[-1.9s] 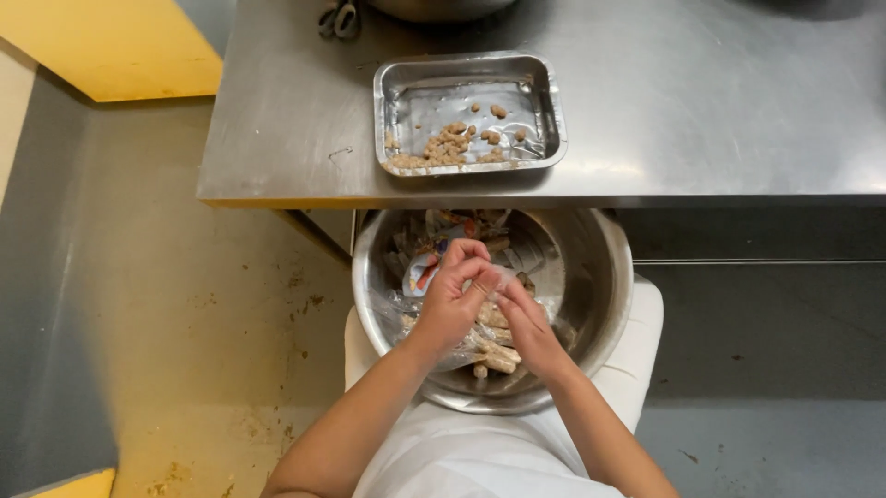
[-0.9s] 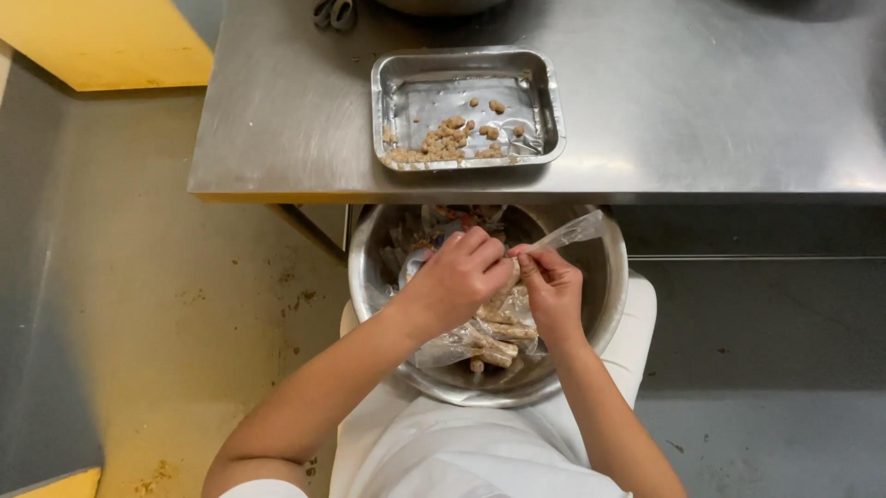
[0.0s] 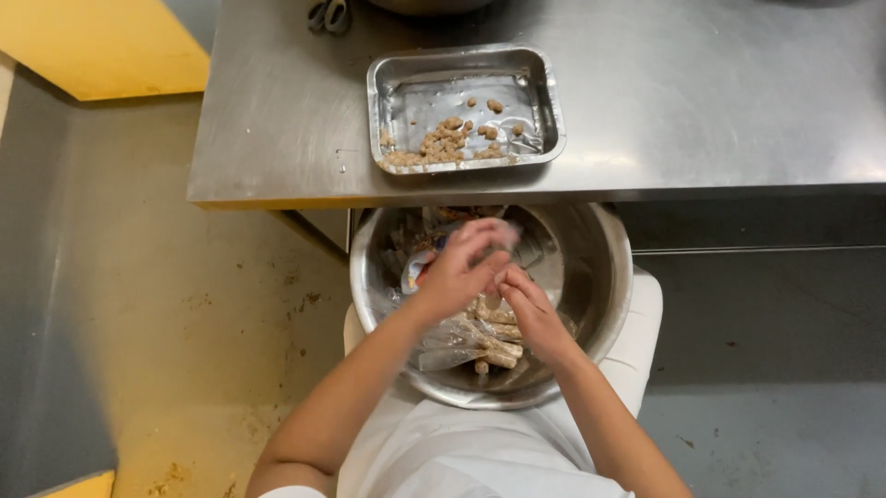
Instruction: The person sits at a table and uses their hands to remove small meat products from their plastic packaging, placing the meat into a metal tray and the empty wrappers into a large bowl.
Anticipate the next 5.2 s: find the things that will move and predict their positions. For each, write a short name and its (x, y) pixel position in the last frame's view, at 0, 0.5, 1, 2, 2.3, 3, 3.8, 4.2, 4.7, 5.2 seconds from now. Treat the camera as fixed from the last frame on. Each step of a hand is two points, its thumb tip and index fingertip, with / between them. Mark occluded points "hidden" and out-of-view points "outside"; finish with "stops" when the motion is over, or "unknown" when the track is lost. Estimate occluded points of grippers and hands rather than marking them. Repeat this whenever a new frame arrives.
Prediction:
light blue patterned cloth: (418, 268) (418, 268) (418, 268) (418, 268) (418, 268) (497, 255) (434, 260) stops
small sausage in clear plastic: (496, 286) (496, 289) (500, 290) (491, 314) (501, 304) (499, 290) hidden hidden hidden hidden
small sausage in clear plastic: hidden hidden hidden hidden hidden hidden hidden (522, 308) (513, 291) (505, 304)
left hand: (507, 257)/(511, 245) (498, 264)/(502, 281) (500, 263)/(507, 281) (488, 315)/(490, 309) (499, 304)/(501, 300) (484, 256)/(486, 253) (453, 97)/(426, 19) (530, 269)/(538, 274) (520, 273)/(515, 303) (355, 179)/(342, 144)
right hand: (500, 286)/(494, 294) (494, 294)/(500, 304) (497, 290)/(500, 281) (493, 321)/(494, 315) (499, 308)/(492, 311) (496, 280)/(491, 274) (503, 342)/(505, 339) (526, 296)/(526, 293) (505, 300)/(498, 312) (506, 308)/(502, 314)

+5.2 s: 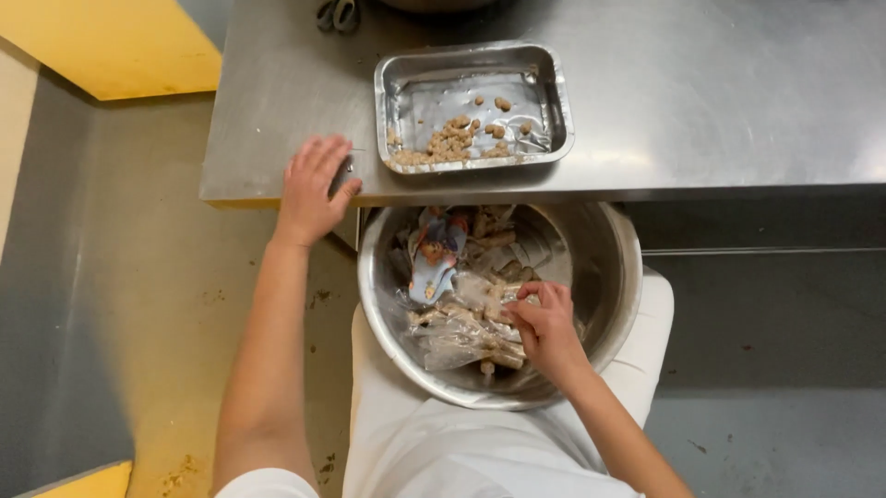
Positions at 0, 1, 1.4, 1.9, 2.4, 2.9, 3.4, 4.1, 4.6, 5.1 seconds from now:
light blue patterned cloth: (435, 259) (435, 259) (435, 259) (435, 259) (435, 259) (435, 259) (435, 259) (435, 259) (435, 259) (475, 290)
small sausage in clear plastic: (509, 307) (522, 277) (513, 285) (504, 306) (612, 297) (515, 271) (492, 329) (498, 320) (497, 320) (499, 313)
thin metal pin: (354, 149) (517, 279) (355, 157) stops
left hand: (361, 181)/(349, 146) (509, 279)/(522, 277) (343, 147)/(343, 141) (495, 308)/(492, 305) (476, 173)/(472, 148) (522, 292)/(531, 309) (511, 283)/(513, 299) (497, 326)/(495, 323) (494, 319)/(494, 319) (483, 293)/(479, 271)
right hand: (511, 311)/(507, 317) (525, 262)/(517, 265) (516, 274)/(504, 286) (500, 310)/(501, 314) (613, 309)/(602, 312) (537, 265)/(533, 265) (507, 316)/(504, 305) (506, 323)/(511, 310) (505, 325)/(497, 320) (496, 297)/(491, 296)

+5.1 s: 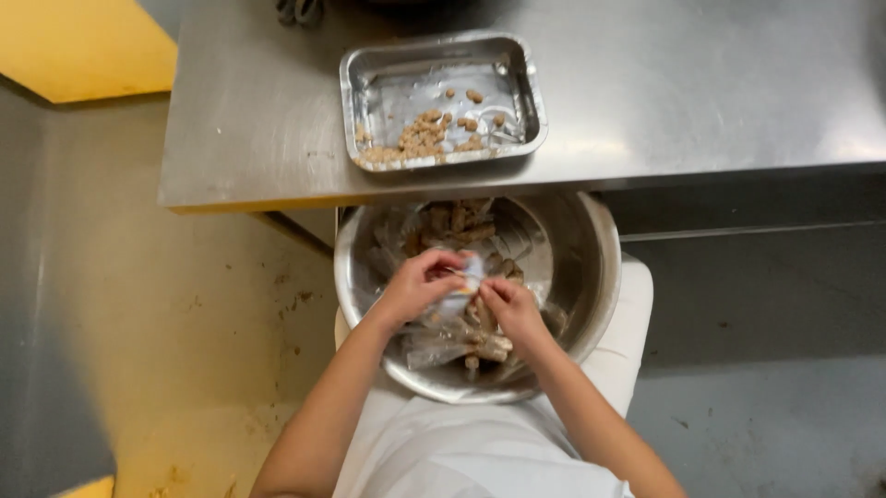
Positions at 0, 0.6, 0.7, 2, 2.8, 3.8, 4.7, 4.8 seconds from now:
light blue patterned cloth: (457, 284) (451, 283) (436, 283) (396, 241) stops
small sausage in clear plastic: (483, 304) (473, 297) (464, 298) hidden hidden hidden hidden hidden
left hand: (466, 285)/(461, 264) (447, 262)/(449, 258) (424, 253)/(426, 251) (499, 265)/(502, 288) (326, 205)/(323, 179) (301, 146)/(313, 142) (472, 303)/(470, 288) (476, 305)/(472, 294)
right hand: (479, 289)/(474, 288) (461, 288)/(452, 282) (448, 292)/(438, 290) (492, 308)/(477, 305) (505, 297)/(500, 297) (514, 255)/(502, 270) (477, 291)/(479, 307) (481, 296)/(483, 311)

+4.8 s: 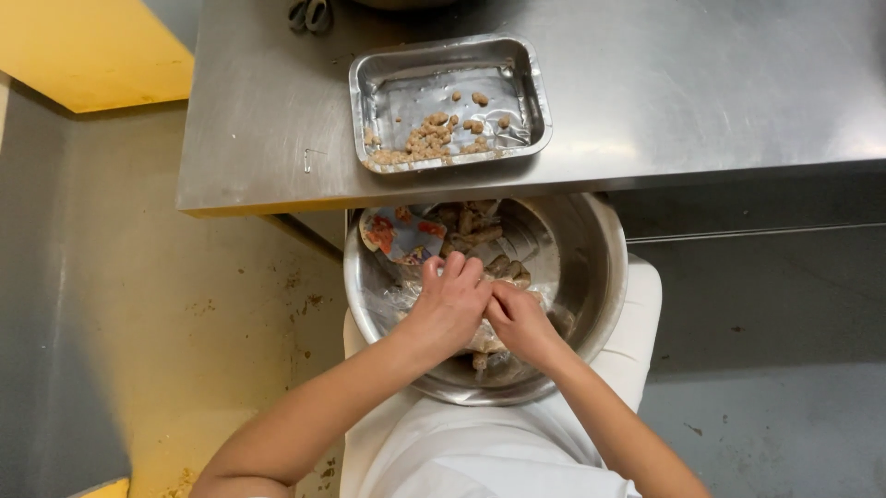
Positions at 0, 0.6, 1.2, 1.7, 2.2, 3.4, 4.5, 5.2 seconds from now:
small sausage in clear plastic: (489, 293) (551, 284) (485, 281) (493, 325) (504, 320) (482, 313) hidden hidden
small sausage in clear plastic: hidden hidden hidden hidden hidden hidden (472, 271) (487, 262)
left hand: (482, 306)/(478, 295) (411, 183)/(438, 126) (484, 282)/(493, 301) (375, 203)/(370, 150) (406, 221)/(429, 182) (479, 288)/(481, 289) (469, 296)/(467, 258) (486, 246)/(486, 275)
right hand: (487, 297)/(489, 312) (554, 288)/(549, 301) (503, 260)/(497, 262) (505, 315)/(503, 309) (521, 312)/(515, 304) (487, 304)/(478, 303) (478, 237)/(466, 232) (487, 252)/(477, 256)

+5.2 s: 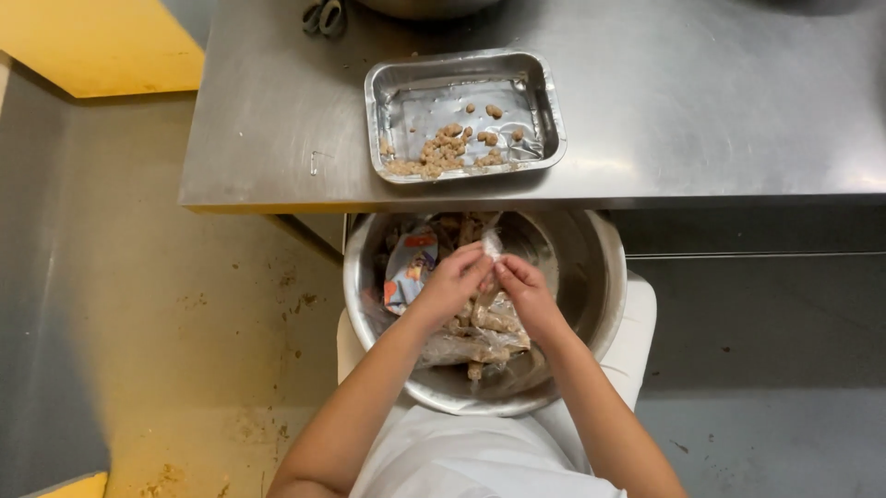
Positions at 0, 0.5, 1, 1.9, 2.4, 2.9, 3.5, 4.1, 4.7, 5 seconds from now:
light blue patterned cloth: (410, 267) (410, 267) (410, 267) (410, 267) (410, 267) (410, 267) (410, 267) (423, 282) (466, 280) (441, 282)
small sausage in clear plastic: (491, 274) (488, 320) (487, 314) (467, 296) (496, 321) (490, 303) (481, 328) (478, 332) (480, 304) (462, 309)
left hand: (491, 258)/(489, 286) (455, 242)/(461, 250) (482, 322)/(475, 318) (471, 286)/(493, 302) (509, 332)/(515, 343) (486, 309)/(483, 302) (477, 330)/(478, 320) (424, 270)/(424, 266) (471, 283)/(465, 265) (430, 266)/(434, 258)
right hand: (492, 263)/(481, 267) (491, 311)/(481, 323) (487, 321)/(491, 332) (475, 321)/(459, 294) (489, 298)/(482, 295) (491, 310)/(491, 303) (482, 329)/(484, 320) (477, 303)/(465, 308) (473, 289)/(467, 294) (459, 302)/(453, 309)

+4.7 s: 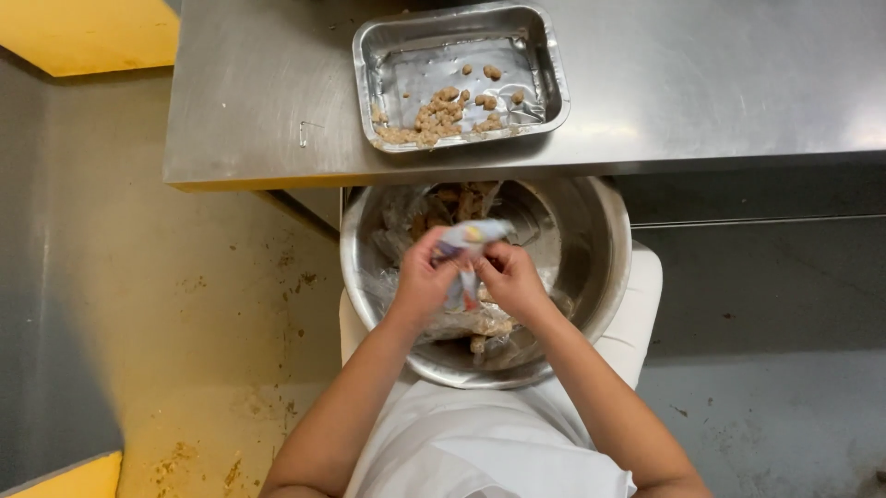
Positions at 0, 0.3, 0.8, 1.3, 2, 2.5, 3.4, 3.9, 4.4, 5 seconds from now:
light blue patterned cloth: (468, 249) (440, 252) (492, 258) stops
small sausage in clear plastic: (482, 277) (464, 282) hidden hidden hidden hidden hidden hidden hidden hidden
small sausage in clear plastic: hidden hidden hidden (566, 257) (509, 286) (519, 278) (517, 253) (514, 258) (505, 268) (491, 288)
left hand: (472, 255)/(466, 236) (429, 238)/(433, 230) (478, 221)/(482, 216) (559, 265)/(563, 266) (415, 178)/(414, 182) (304, 179)/(318, 169) (505, 260)/(519, 263) (365, 149)/(355, 136) (483, 243)/(495, 264) (484, 291)/(482, 294)
right hand: (474, 261)/(469, 267) (460, 275)/(455, 283) (515, 288)/(525, 275) (583, 247)/(563, 234) (510, 280)/(501, 293) (514, 265)/(514, 267) (518, 230)/(511, 234) (509, 253)/(505, 259) (519, 247)/(516, 248) (492, 294)/(488, 291)

